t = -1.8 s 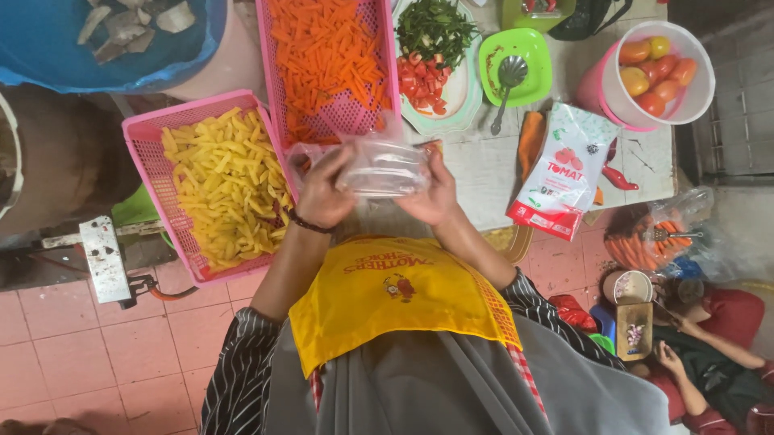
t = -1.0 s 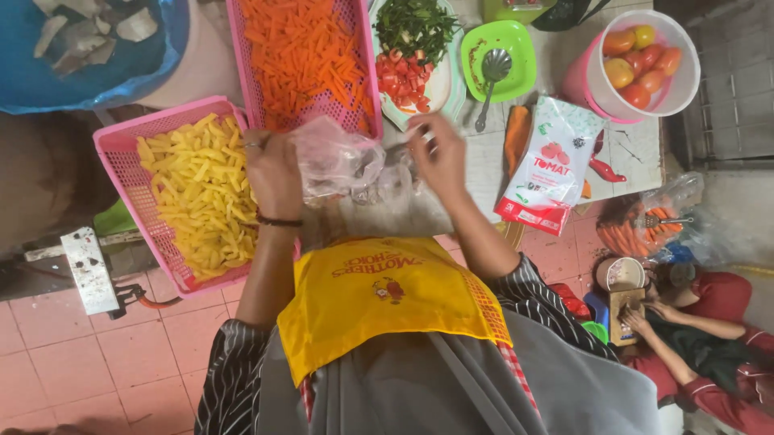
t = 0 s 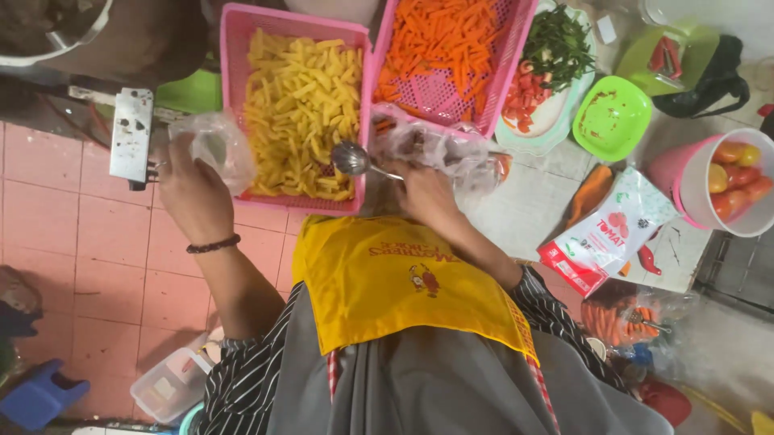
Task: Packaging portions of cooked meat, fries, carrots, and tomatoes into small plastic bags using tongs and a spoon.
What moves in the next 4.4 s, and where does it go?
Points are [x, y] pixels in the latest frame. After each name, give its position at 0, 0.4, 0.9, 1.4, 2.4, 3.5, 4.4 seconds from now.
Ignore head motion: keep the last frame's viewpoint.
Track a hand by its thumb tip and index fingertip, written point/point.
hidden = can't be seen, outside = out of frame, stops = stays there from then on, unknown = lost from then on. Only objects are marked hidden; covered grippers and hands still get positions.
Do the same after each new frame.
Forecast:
small clear plastic bag: [218, 147] [207, 171] [258, 148] [310, 147] [348, 148] [300, 147] [365, 147]
metal serving spoon: [360, 162] [349, 165] [368, 165] [386, 158] [378, 163] [458, 83] [472, 83]
spoonful of yellow fries: hidden hidden [355, 156] [371, 147] [351, 148] [297, 149] [362, 149]
left hand: [196, 162]/[185, 134] [186, 181]/[181, 154] [234, 154]/[240, 131] [303, 150]/[304, 123] [336, 154]/[338, 122] [276, 158]/[278, 123] [349, 152]/[353, 124]
right hand: [400, 179]/[392, 159] [361, 178]/[362, 170] [401, 190]/[401, 184] [423, 193]/[422, 183] [420, 198]/[417, 187] [474, 100]/[475, 95] [489, 120]/[488, 115]

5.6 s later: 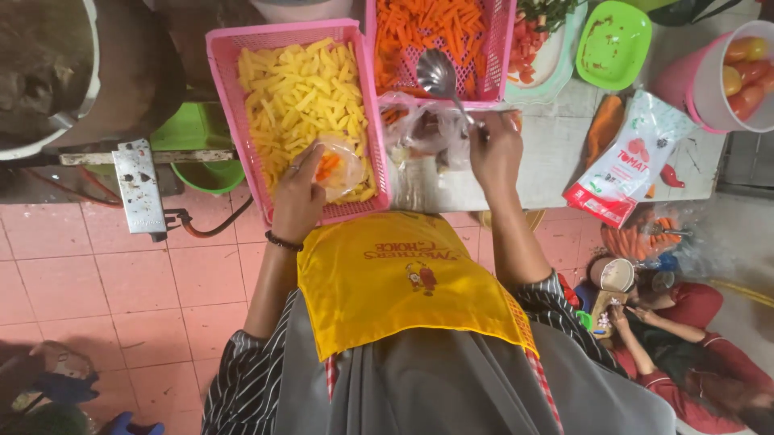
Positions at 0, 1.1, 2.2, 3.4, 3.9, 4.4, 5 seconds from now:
small clear plastic bag: [335, 167] [334, 155] [513, 194] [521, 172] [521, 166] [531, 167] [519, 169]
metal serving spoon: [445, 87] [368, 134] [509, 105] [543, 105] [561, 123] [622, 70] [585, 94]
square green plastic bowl: [613, 45] [613, 45] [613, 45] [613, 45] [613, 45] [613, 45] [589, 73]
spoonful of carrot sticks: [328, 166] [328, 157] [509, 193] [519, 174] [521, 168] [530, 168] [517, 171]
spoonful of diced tomato: hidden hidden hidden [526, 92] [545, 109] hidden hidden
left hand: [313, 185]/[320, 147] [316, 170]/[314, 131] [489, 199]/[518, 172] [508, 182]/[526, 154] [505, 170]/[517, 140] [521, 164]/[533, 135] [522, 83]/[520, 69]
right hand: [470, 127]/[471, 118] [434, 156]/[429, 145] [527, 131]/[527, 125] [568, 140]/[565, 132] [583, 160]/[579, 154] [619, 117]/[627, 106] [603, 128]/[603, 119]

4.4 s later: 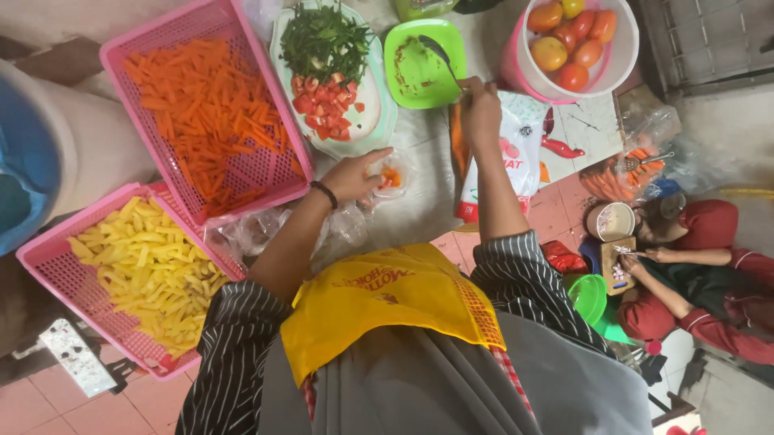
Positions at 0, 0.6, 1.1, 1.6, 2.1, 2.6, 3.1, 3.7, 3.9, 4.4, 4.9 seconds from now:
small clear plastic bag: [391, 176] [380, 183] [380, 183] [380, 183] [391, 168] [383, 164] [382, 152] [393, 138] [387, 141] [375, 164] [379, 166]
metal serving spoon: [440, 56] [424, 80] [425, 90] [421, 84] [439, 113] [407, 164] [450, 95] [421, 42] [444, 58] [417, 84] [422, 88]
square green plastic bowl: [426, 63] [414, 70] [425, 60] [429, 67] [432, 42] stops
spoonful of carrot sticks: [391, 178] [380, 185] [380, 185] [380, 185] [390, 170] [383, 165] [383, 152] [394, 140] [389, 151] [371, 178] [375, 178]
left hand: [381, 177]/[386, 145] [380, 93]/[373, 81] [397, 86]/[391, 74] [392, 97]/[387, 82] [381, 169]/[383, 162] [373, 182]/[375, 151] [365, 157]/[369, 145] [381, 134]/[388, 124] [378, 114]/[375, 106] [381, 94]/[377, 85] [381, 105]/[392, 83]
right hand: [461, 98]/[462, 85] [450, 114]/[447, 105] [440, 135]/[439, 131] [432, 131]/[429, 122] [468, 155]/[464, 148] [444, 192]/[438, 183] [477, 136]/[474, 125] [457, 72]/[450, 59] [468, 91]/[461, 83] [439, 123]/[436, 113] [435, 129]/[432, 119]

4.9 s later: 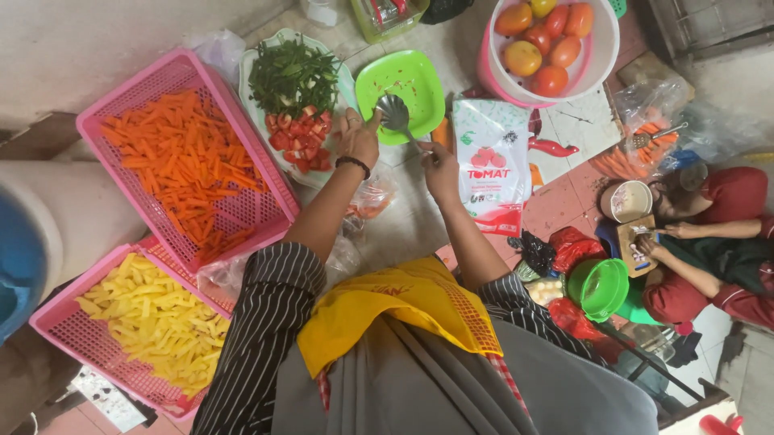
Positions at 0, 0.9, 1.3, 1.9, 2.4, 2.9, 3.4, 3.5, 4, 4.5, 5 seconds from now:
small clear plastic bag: [374, 193] [375, 173] [378, 158] [321, 227] [157, 354] outside outside outside outside outside outside
metal serving spoon: [400, 122] [380, 174] [396, 124] [429, 122] [364, 183] [221, 353] hidden hidden hidden hidden hidden
spoonful of carrot sticks: [371, 205] [376, 184] [377, 158] [312, 222] [159, 354] outside outside outside outside outside outside
left hand: [370, 134]/[380, 111] [356, 158]/[357, 151] [356, 163]/[366, 147] [287, 252]/[281, 232] [125, 400]/[97, 387] outside outside outside outside outside outside
right hand: [426, 153]/[422, 143] [430, 190]/[422, 183] [439, 158]/[435, 150] [456, 148]/[464, 135] [364, 152]/[374, 131] outside outside outside outside outside outside

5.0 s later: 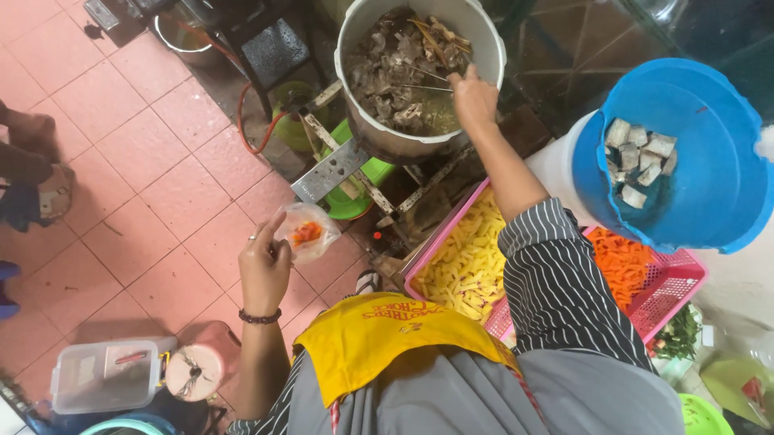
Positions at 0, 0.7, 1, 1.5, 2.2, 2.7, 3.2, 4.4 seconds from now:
small clear plastic bag: [306, 233] [295, 238] [293, 241] [291, 240] [315, 195] [319, 196] [334, 225] [328, 221]
metal tongs: [432, 80] [436, 64] [438, 60] [413, 79] [424, 99] [387, 200] [469, 126] [465, 94]
spoonful of carrot sticks: [307, 232] [295, 238] [290, 241] [290, 240] [315, 199] hidden hidden hidden
piece of cooked meat: hidden hidden hidden hidden [372, 70] [325, 183] [333, 226] [326, 220]
left hand: [282, 245]/[281, 213] [273, 250]/[271, 219] [271, 253]/[269, 222] [269, 253]/[266, 222] [295, 204]/[289, 173] [305, 205]/[301, 166] [318, 235]/[320, 200] [316, 231]/[315, 197]
right hand: [457, 91]/[454, 82] [460, 89]/[459, 79] [458, 89]/[460, 70] [439, 92]/[434, 81] [453, 132]/[449, 122] [419, 221]/[415, 207] [506, 145]/[507, 130] [488, 98]/[494, 85]

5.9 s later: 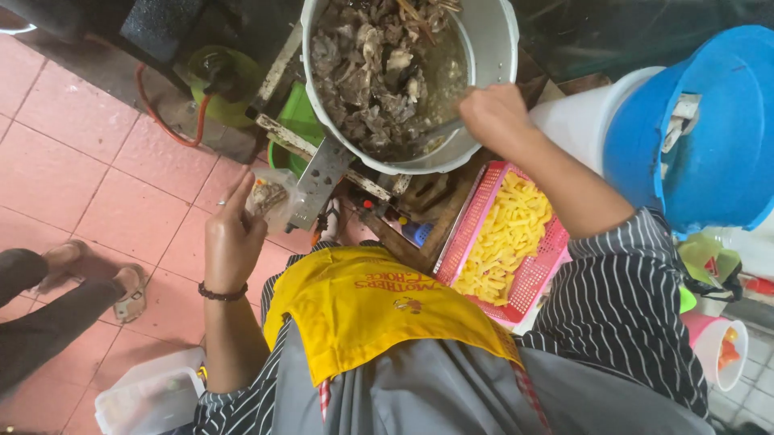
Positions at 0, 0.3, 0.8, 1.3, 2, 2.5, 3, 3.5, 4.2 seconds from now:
small clear plastic bag: [270, 199] [270, 197] [275, 198] [264, 199] [260, 188] [295, 175] [295, 192] [371, 259] [511, 333]
metal tongs: [443, 129] [463, 103] [454, 90] [402, 96] [400, 99] [350, 168] [363, 133] [370, 178] hidden
piece of cooked meat: hidden hidden hidden hidden [344, 96] [287, 172] [288, 192] [403, 264] [512, 332]
left hand: [255, 219]/[249, 175] [254, 217]/[247, 175] [258, 216]/[251, 171] [250, 217]/[245, 173] [245, 210]/[237, 160] [272, 196]/[272, 139] [273, 211]/[285, 162] [329, 265]/[370, 235] [498, 319]/[527, 320]
right hand: [469, 114]/[471, 118] [503, 93]/[503, 91] [500, 89]/[506, 79] [438, 105]/[440, 84] [434, 112]/[437, 101] [411, 176]/[400, 159] [388, 154]/[390, 152] [373, 242]/[381, 210] [531, 336]/[536, 334]

